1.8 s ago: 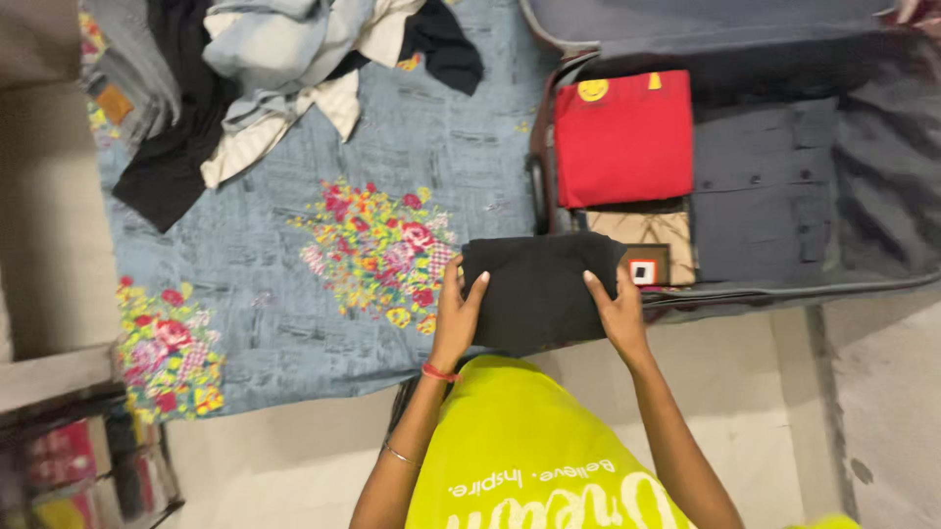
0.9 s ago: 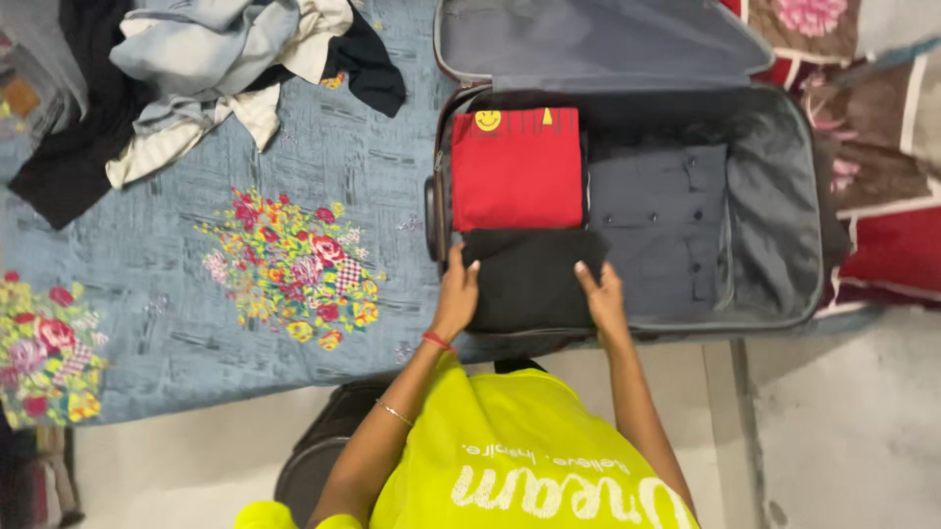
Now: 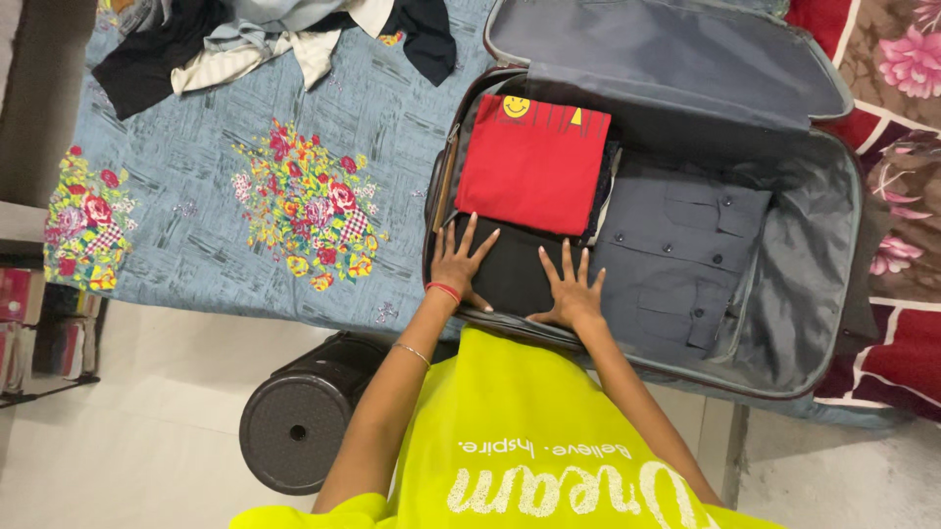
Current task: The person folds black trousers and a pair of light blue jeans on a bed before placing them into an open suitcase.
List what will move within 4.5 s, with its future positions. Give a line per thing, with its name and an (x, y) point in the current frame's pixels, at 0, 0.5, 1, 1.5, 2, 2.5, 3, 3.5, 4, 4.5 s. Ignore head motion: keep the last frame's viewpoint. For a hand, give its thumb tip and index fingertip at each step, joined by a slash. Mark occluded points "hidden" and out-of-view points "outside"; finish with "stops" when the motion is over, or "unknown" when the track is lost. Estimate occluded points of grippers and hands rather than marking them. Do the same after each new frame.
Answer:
folded black garment: (515, 270) (514, 279) (514, 269) (512, 257) (567, 276) stops
left hand: (483, 313)/(497, 228) (481, 315)/(496, 241) (479, 297)/(495, 234) (486, 283)/(476, 234) (390, 257)/(381, 225) (254, 263)/(251, 238) (220, 275)/(216, 253) (195, 251)/(191, 234) (163, 183)/(165, 165) (159, 139)/(159, 113)
right hand: (530, 327)/(542, 247) (529, 336)/(541, 258) (527, 324)/(538, 248) (509, 315)/(520, 246) (391, 260)/(394, 239) (270, 265)/(274, 248) (239, 271)/(241, 252) (210, 257)/(208, 241) (163, 194)/(165, 174) (171, 174)/(187, 163)

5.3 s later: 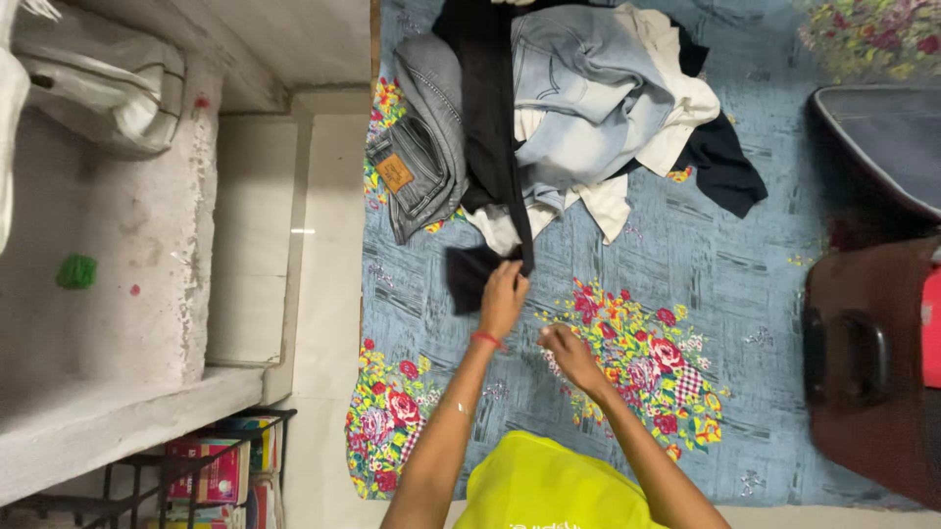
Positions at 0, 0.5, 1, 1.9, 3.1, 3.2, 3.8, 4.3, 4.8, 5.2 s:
black drawstring trousers: (490, 140) (542, 227) (552, 317) (601, 417) (600, 421) (598, 413) (597, 411) (640, 389) (622, 391) (621, 397)
left hand: (522, 275)/(520, 264) (552, 375)/(559, 372) (562, 368)/(570, 347) (583, 425)/(587, 415) (557, 428)/(560, 444) (551, 421)/(555, 436) (559, 382)/(540, 378) (577, 359)/(561, 341) (549, 432)/(544, 408) (558, 426)/(541, 441)
right hand: (546, 332)/(542, 332) (597, 336)/(587, 323) (595, 444)/(577, 444) (701, 475)/(703, 481) (644, 416)/(653, 400) (642, 411)/(653, 393) (623, 415)/(629, 393) (709, 385)/(706, 360) (676, 443)/(682, 429) (680, 425)/(686, 386)

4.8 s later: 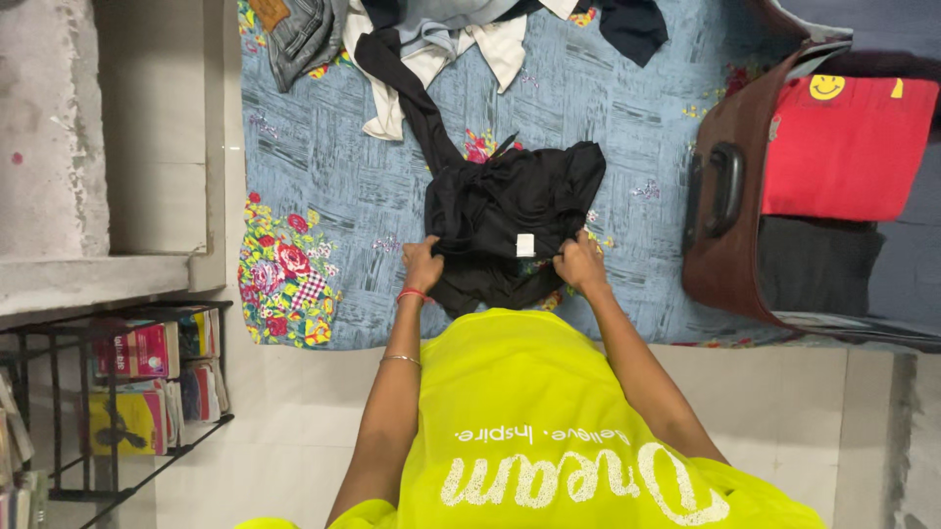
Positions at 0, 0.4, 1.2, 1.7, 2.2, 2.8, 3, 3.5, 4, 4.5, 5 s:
black drawstring trousers: (507, 213) (506, 218) (505, 220) (518, 217) (504, 222) (516, 223) (515, 224) (520, 232) (521, 235) (518, 222) (523, 218)
left hand: (442, 257)/(439, 236) (447, 249)/(438, 267) (438, 257)/(421, 250) (404, 238)/(393, 225) (391, 234)/(384, 214) (404, 234)/(399, 221) (403, 233)/(400, 220) (413, 224)/(408, 218) (422, 222)/(413, 224) (399, 227)/(397, 211) (404, 224)/(403, 218)
right hand: (557, 258)/(563, 246) (561, 242)/(568, 204) (567, 246)/(575, 221) (645, 201)/(654, 196) (618, 252)/(609, 220) (665, 243)/(653, 223) (657, 245)/(645, 230) (648, 224)/(635, 222) (651, 221)/(639, 226) (654, 226)/(651, 222) (667, 217)/(666, 211)

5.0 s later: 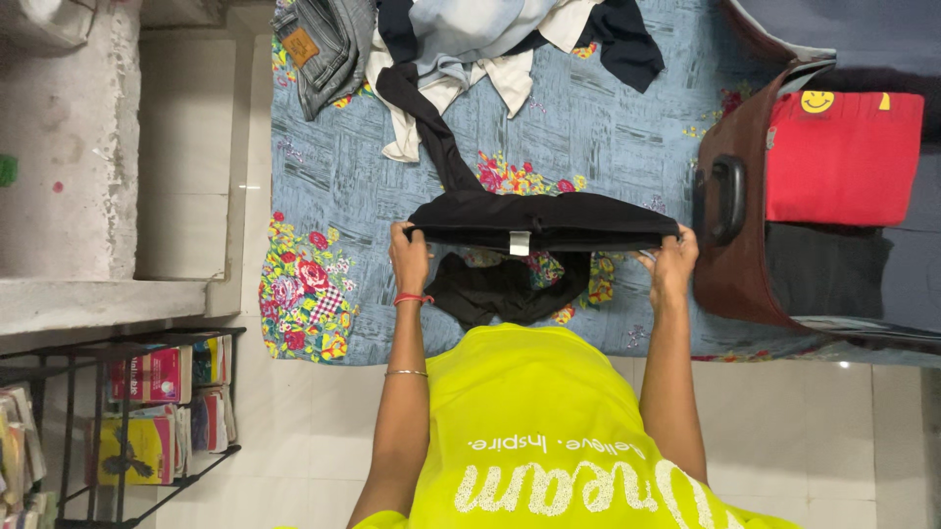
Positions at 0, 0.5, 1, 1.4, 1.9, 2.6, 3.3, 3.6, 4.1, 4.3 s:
black drawstring trousers: (529, 228) (531, 225) (523, 235) (524, 232) (523, 231) (533, 234) (536, 232) (549, 250) (543, 244) (539, 248)
left hand: (415, 232)/(414, 227) (407, 233)/(406, 222) (410, 225)/(407, 227) (402, 235)/(397, 215) (401, 229)/(405, 215) (398, 233)/(413, 213) (411, 221)/(396, 218) (370, 216)/(365, 220) (436, 173)/(435, 180) (516, 205)/(496, 198)
right hand: (667, 227)/(667, 222) (672, 235)/(681, 223) (649, 237)/(658, 224) (679, 246)/(670, 226) (674, 239)/(661, 227) (696, 237)/(680, 230) (701, 213)/(708, 206) (812, 200)/(797, 197) (650, 181)/(660, 169) (579, 218)/(592, 198)

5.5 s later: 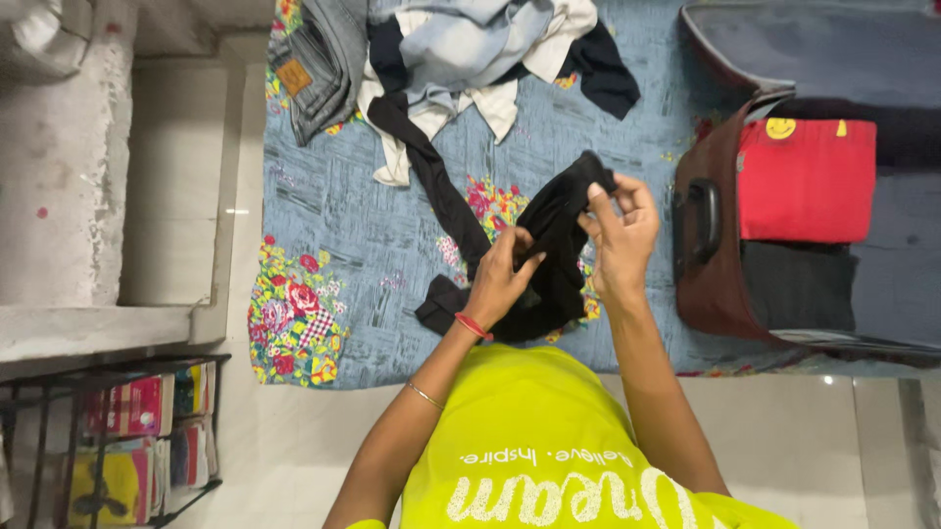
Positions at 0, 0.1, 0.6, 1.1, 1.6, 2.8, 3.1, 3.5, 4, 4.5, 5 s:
black drawstring trousers: (547, 250) (553, 231) (544, 185) (556, 200) (604, 207) (645, 211) (606, 218) (536, 221) (462, 173) (458, 161) (462, 252)
left hand: (542, 255)/(528, 241) (544, 246)/(532, 235) (551, 220)/(529, 208) (537, 216)/(512, 192) (508, 253)/(499, 232) (573, 246)/(553, 226) (522, 237)/(506, 224) (414, 219)/(406, 206) (274, 178)/(255, 168) (325, 209)/(319, 190) (374, 301)/(371, 292)
right hand: (595, 193)/(607, 182) (608, 164)/(629, 154) (650, 107)/(671, 115) (661, 163)/(692, 180) (834, 147)/(854, 175) (903, 166)/(920, 192) (850, 162)/(872, 194) (766, 186)/(789, 210) (698, 165)/(717, 177) (636, 194)/(647, 197) (597, 295)/(606, 295)

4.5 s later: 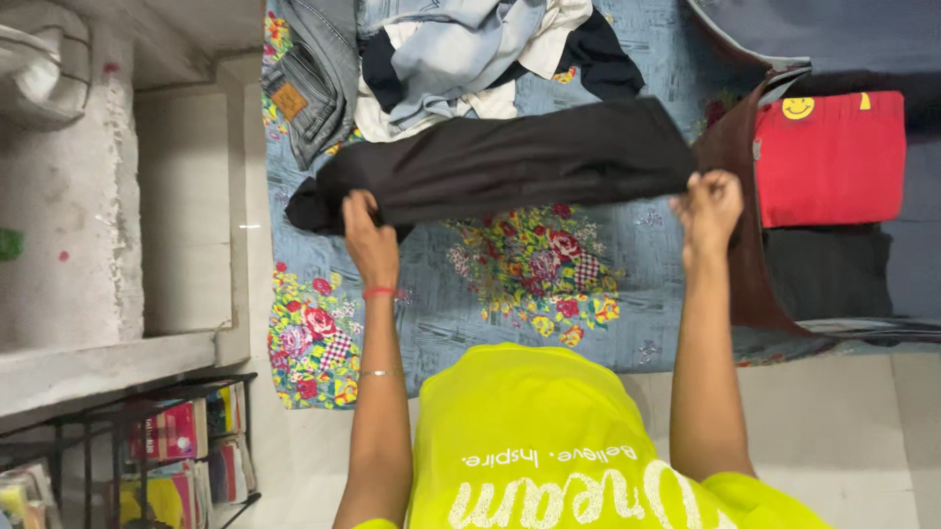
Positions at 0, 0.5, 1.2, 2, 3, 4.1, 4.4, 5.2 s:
black drawstring trousers: (507, 165) (505, 249) (500, 242) (506, 234) (491, 242) (482, 237) (459, 218) (485, 228)
left hand: (378, 227)/(372, 209) (422, 306)/(418, 297) (523, 302)/(521, 294) (513, 295)/(507, 266) (454, 305)/(452, 307) (335, 230)/(331, 236) (310, 196)/(308, 202) (364, 237)/(362, 254)
right hand: (694, 180)/(706, 182) (648, 281)/(657, 281) (623, 290)/(623, 280) (645, 291)/(634, 269) (568, 292)/(575, 270) (390, 260)/(392, 254) (373, 246)/(377, 239) (408, 217)/(413, 227)

